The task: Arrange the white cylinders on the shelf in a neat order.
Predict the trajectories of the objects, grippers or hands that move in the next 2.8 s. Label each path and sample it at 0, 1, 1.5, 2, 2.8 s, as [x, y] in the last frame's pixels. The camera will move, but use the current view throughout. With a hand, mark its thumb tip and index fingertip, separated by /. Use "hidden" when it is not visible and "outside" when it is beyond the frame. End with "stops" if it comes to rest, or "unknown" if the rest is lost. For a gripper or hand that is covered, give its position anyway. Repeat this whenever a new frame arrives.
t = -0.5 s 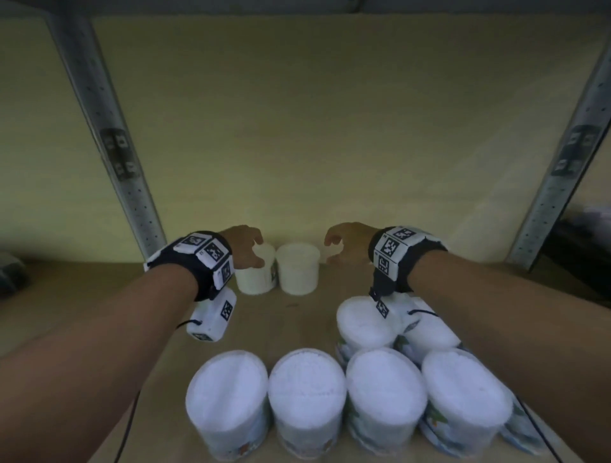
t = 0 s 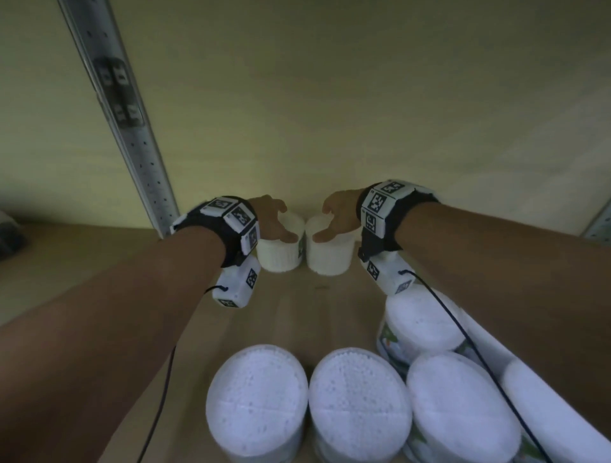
right hand: [311, 229]/[332, 207] [313, 233]/[323, 206] [324, 241]/[318, 206] [310, 232]/[337, 213] [317, 238]/[334, 213]

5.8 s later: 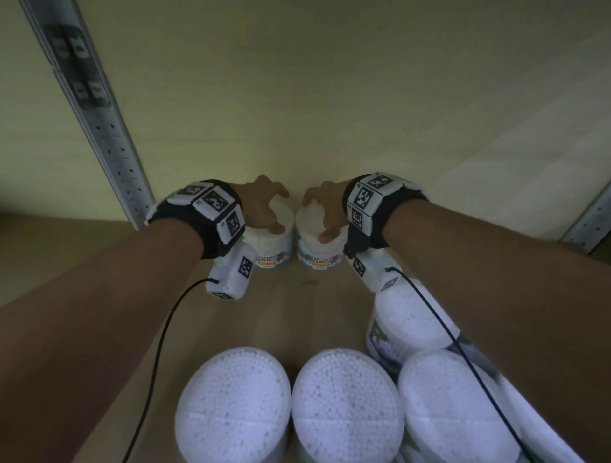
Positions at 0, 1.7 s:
white cylindrical cotton swab tub: [270, 240] [259, 299]
white cylindrical cotton swab tub: [321, 240] [320, 290]
left hand: [283, 224]/[282, 191] [281, 290]/[264, 242]
right hand: [320, 238]/[308, 197] [319, 287]/[318, 257]

